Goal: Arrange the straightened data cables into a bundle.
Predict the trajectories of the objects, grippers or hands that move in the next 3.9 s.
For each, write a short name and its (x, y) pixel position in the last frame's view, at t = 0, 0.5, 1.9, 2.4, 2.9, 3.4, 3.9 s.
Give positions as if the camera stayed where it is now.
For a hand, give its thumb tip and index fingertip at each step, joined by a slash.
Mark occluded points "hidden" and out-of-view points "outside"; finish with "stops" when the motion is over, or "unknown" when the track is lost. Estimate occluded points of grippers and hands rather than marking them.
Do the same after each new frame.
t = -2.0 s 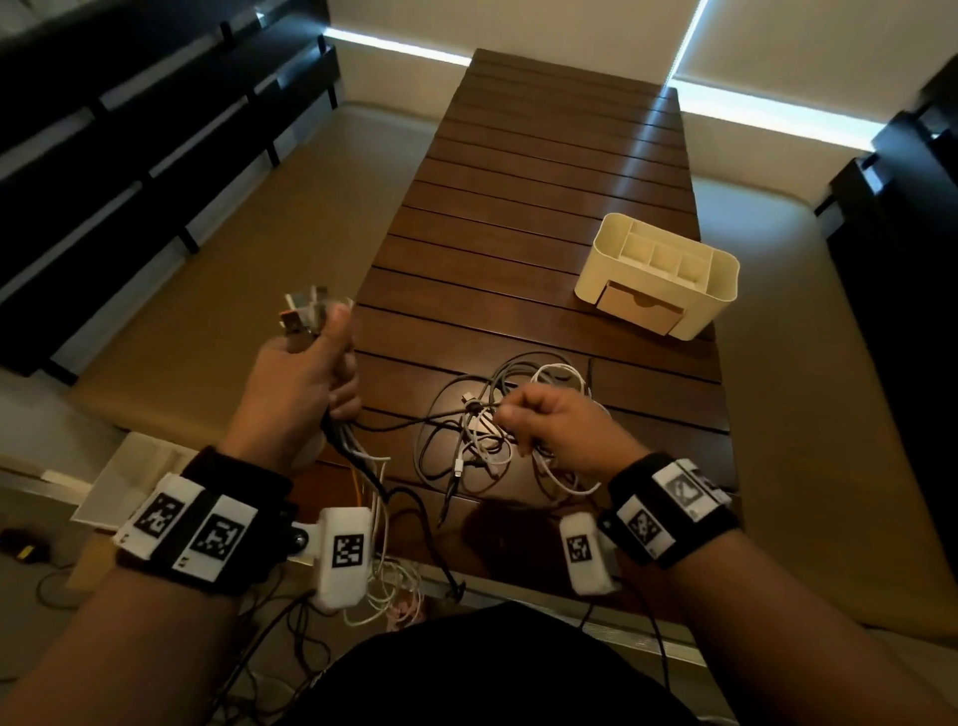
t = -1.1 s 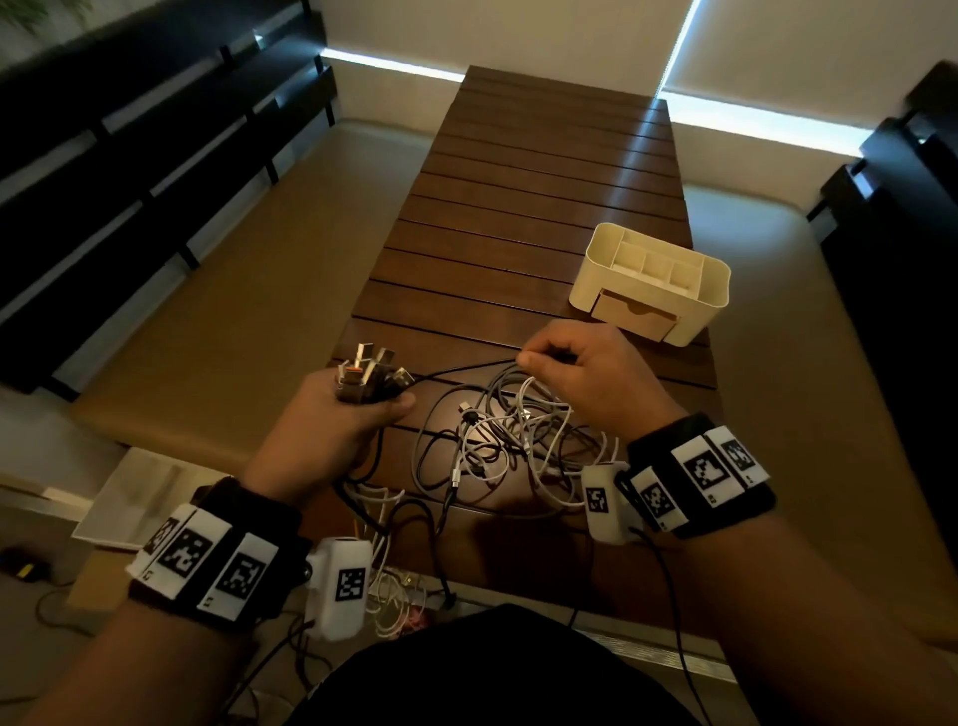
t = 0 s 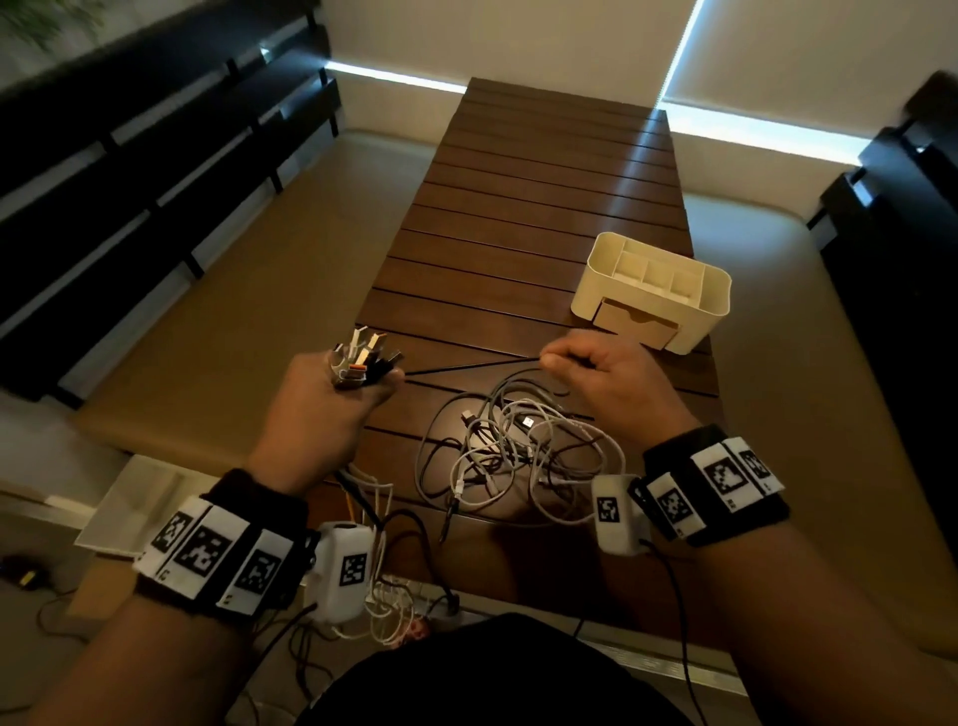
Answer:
bundle of data cables: (361, 367) (384, 356) (348, 346) (438, 379) (335, 339) (413, 355) (412, 361)
black data cable: (472, 365) (453, 404) (472, 364) (490, 380) (474, 350) (478, 382) (496, 383)
left hand: (404, 369)/(385, 392) (418, 356)/(404, 373) (403, 349)/(388, 362) (491, 390)/(485, 399) (379, 353)/(374, 362) (454, 370)/(446, 361) (451, 375)/(433, 386)
right hand: (543, 357)/(532, 361) (499, 395)/(496, 401) (548, 359)/(553, 372) (492, 374)/(495, 384) (565, 345)/(567, 357) (507, 388)/(512, 398) (555, 378)/(546, 384)

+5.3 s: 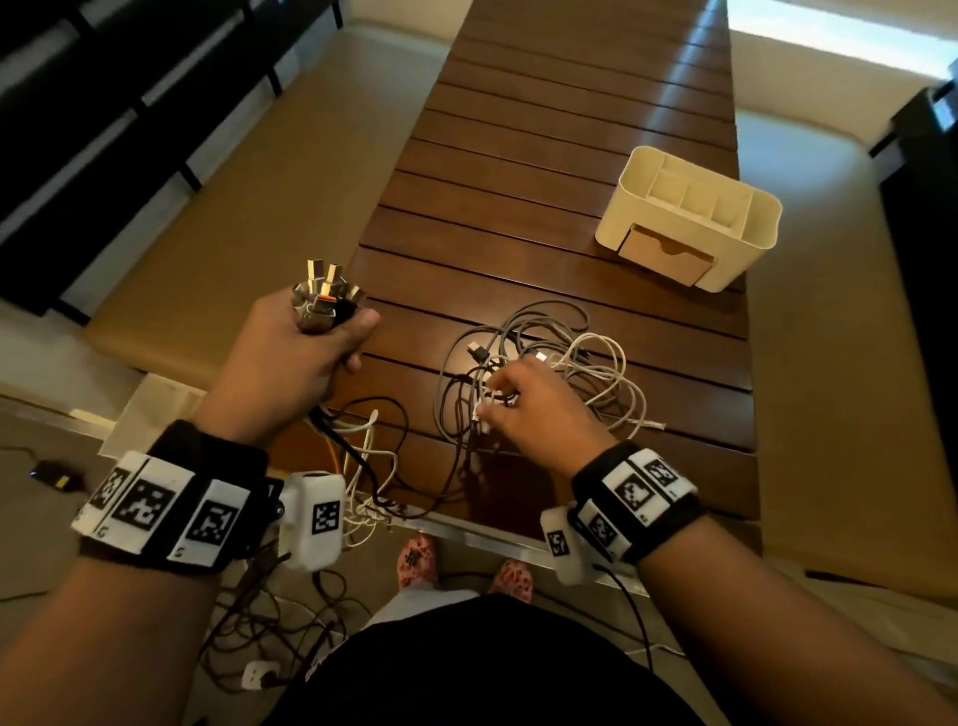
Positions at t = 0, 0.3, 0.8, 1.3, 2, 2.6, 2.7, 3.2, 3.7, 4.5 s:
bundle of data cables: (323, 305) (293, 313) (321, 318) (322, 313) (393, 299) (398, 293) (394, 284) (405, 276) (391, 270) (401, 262)
black data cable: (446, 482) (432, 488) (426, 498) (460, 542) hidden hidden hidden hidden hidden hidden
grey data cable: (531, 314) (531, 314) (531, 314) (531, 314) (531, 314) (530, 315) (530, 315) (529, 316) (475, 335) (481, 294)
left hand: (369, 311)/(366, 318) (341, 321)/(339, 327) (367, 326)/(365, 331) (370, 319)/(368, 327) (410, 271)/(430, 268) (447, 298)/(442, 296) (415, 315)/(434, 283) (420, 292)/(429, 287) (406, 286)/(415, 279) (415, 274)/(426, 265)
right hand: (474, 405)/(485, 389) (493, 363)/(512, 359) (487, 376)/(481, 380) (512, 519)/(528, 518) (400, 411)/(406, 425) (469, 310)/(434, 247) (508, 286)/(490, 257) (544, 348)/(537, 346) (497, 331)/(498, 326) (501, 264)/(493, 260)

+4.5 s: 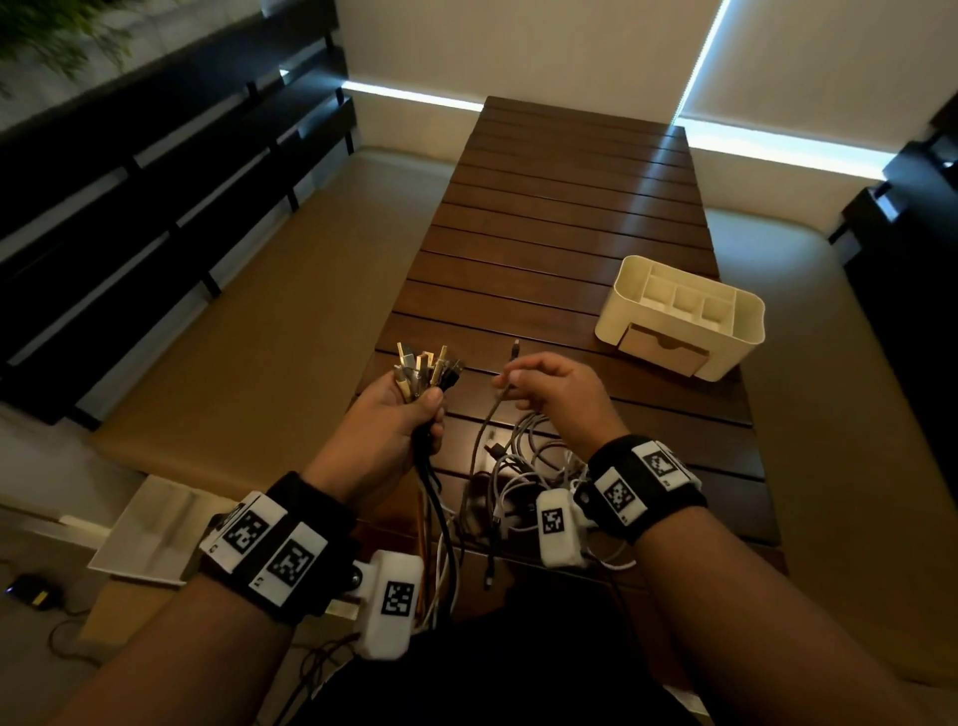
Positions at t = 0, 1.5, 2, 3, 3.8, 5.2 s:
bundle of data cables: (424, 382) (445, 403) (361, 357) (397, 368) (417, 378) (441, 374)
grey data cable: (497, 404) (481, 460) (462, 452) (489, 394) (516, 390) (508, 396)
left hand: (437, 391)/(447, 383) (477, 413)/(474, 415) (372, 334)/(384, 334) (437, 379)/(433, 381) (454, 395)/(451, 399) (483, 391)/(479, 405)
right hand: (514, 375)/(506, 371) (476, 452)/(478, 465) (491, 453)/(493, 469) (524, 411)/(527, 422) (567, 383)/(567, 394) (526, 404)/(523, 410)

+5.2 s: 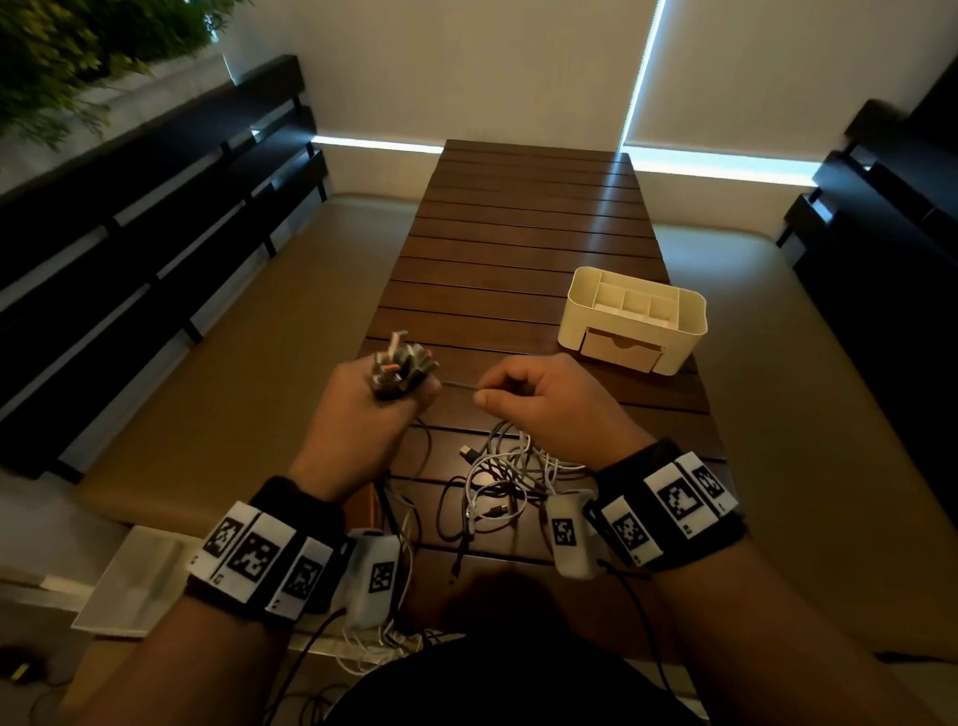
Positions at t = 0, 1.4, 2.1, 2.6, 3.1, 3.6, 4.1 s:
bundle of data cables: (398, 371) (377, 359) (421, 378) (408, 379) (344, 353) (345, 373) (344, 388)
grey data cable: (458, 385) (460, 352) (465, 387) (467, 385) (458, 338) (446, 399) (428, 538)
left hand: (438, 385)/(433, 396) (411, 365)/(413, 366) (460, 390)/(452, 405) (441, 387)/(443, 365) (384, 357)/(366, 381) (379, 384)/(368, 395) (374, 398)/(383, 394)
right hand: (477, 393)/(475, 399) (504, 368)/(509, 384) (474, 382)/(470, 390) (489, 377)/(490, 389) (539, 364)/(535, 377) (533, 439)/(532, 458) (502, 534)/(503, 539)

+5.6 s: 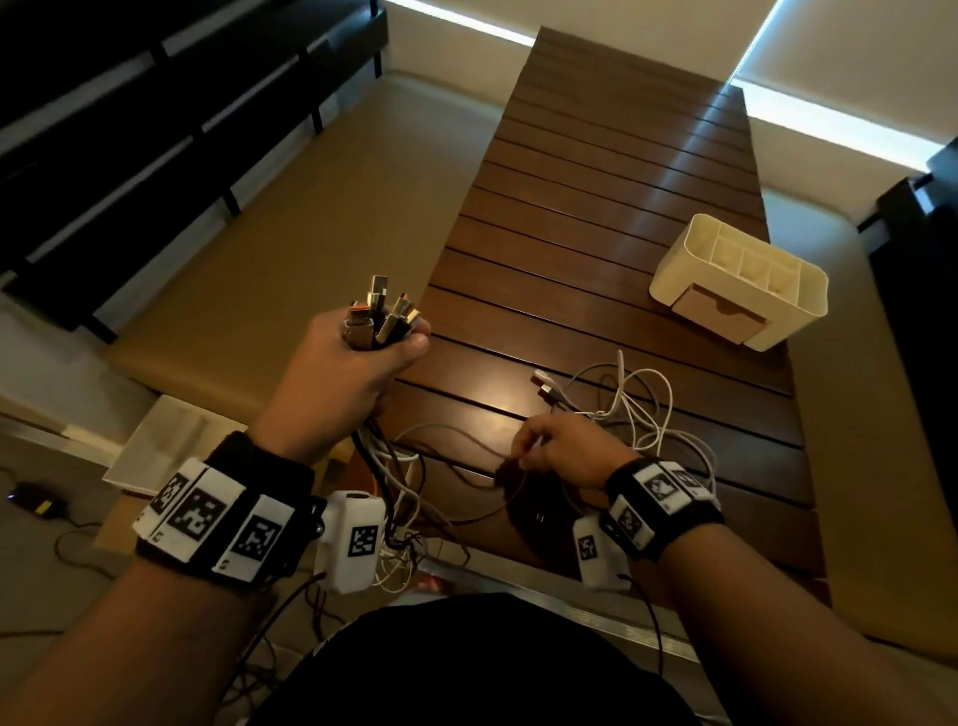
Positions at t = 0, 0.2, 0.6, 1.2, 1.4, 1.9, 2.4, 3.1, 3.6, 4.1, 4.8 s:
bundle of data cables: (377, 325) (394, 314) (434, 316) (449, 323) (473, 318) (506, 333) (548, 315) (582, 307) (596, 310) (569, 297) (535, 264)
grey data cable: (457, 437) (504, 451) (524, 458) (497, 500) (567, 530) hidden hidden hidden hidden hidden hidden
black USB cable: (551, 401) (551, 401) (551, 401) (551, 401) (559, 430) (561, 442) (594, 399) (664, 324) (641, 380) (633, 345) (602, 368)
white data cable: (636, 412) (636, 412) (650, 414) (660, 419) (660, 419) (660, 419) (682, 431) outside stops
grey cable with pale plug: (581, 382) (581, 382) (581, 382) (581, 382) (581, 382) (581, 382) (631, 392) hidden hidden hidden (629, 458)
left hand: (416, 337)/(421, 333) (431, 328)/(438, 329) (470, 329)/(475, 331) (492, 335)/(492, 335) (517, 329)/(515, 327) (550, 346)/(547, 344) (589, 329)/(585, 336) (624, 302)/(622, 321) (646, 318)/(634, 341) (620, 283)/(603, 326) (568, 231)/(559, 274)
right hand: (521, 457)/(514, 454) (555, 475)/(548, 481) (595, 414)/(591, 416) (534, 499)/(524, 500) (560, 415)/(555, 416) (579, 416)/(575, 422) (606, 370)/(604, 365) (664, 334)/(660, 317) (632, 351)/(622, 335) (626, 349)/(628, 336) (606, 405)/(625, 428)

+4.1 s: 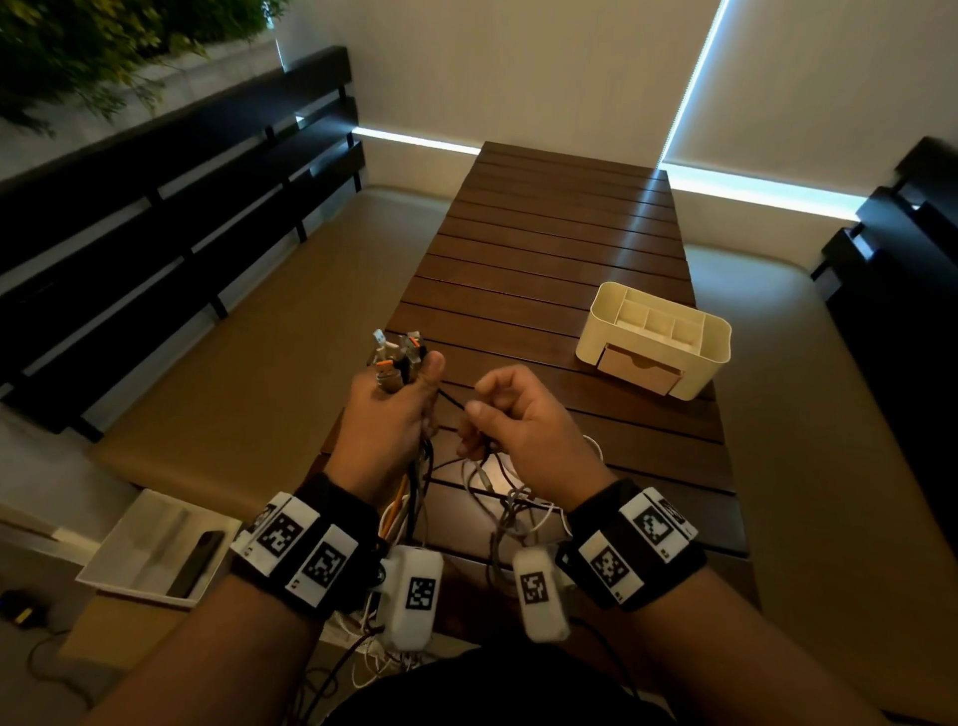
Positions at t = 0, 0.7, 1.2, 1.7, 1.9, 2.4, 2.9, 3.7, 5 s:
bundle of data cables: (398, 368) (359, 344) (400, 354) (338, 344) (350, 361) (414, 378) (423, 406) (415, 421) (371, 410)
black USB cable: (457, 404) (450, 427) (466, 442) (442, 431) (445, 459) hidden hidden (459, 542) (431, 526)
white data cable: (524, 494) (524, 494) (524, 494) (524, 494) (524, 494) (524, 494) (524, 494) (564, 508) (537, 485)
left hand: (441, 353)/(436, 390) (383, 316)/(385, 350) (443, 348)/(427, 372) (378, 317)/(366, 353) (389, 339)/(373, 377) (446, 348)/(430, 392) (455, 385)/(446, 427) (453, 419)/(427, 448) (407, 406)/(386, 436)
right hand: (473, 408)/(473, 396) (494, 462)/(520, 484) (484, 421)/(473, 401) (484, 447)/(486, 480) (477, 468)/(479, 495) (422, 498)/(418, 465) (439, 522)/(441, 517) (555, 558)/(566, 527) (503, 608)/(494, 580)

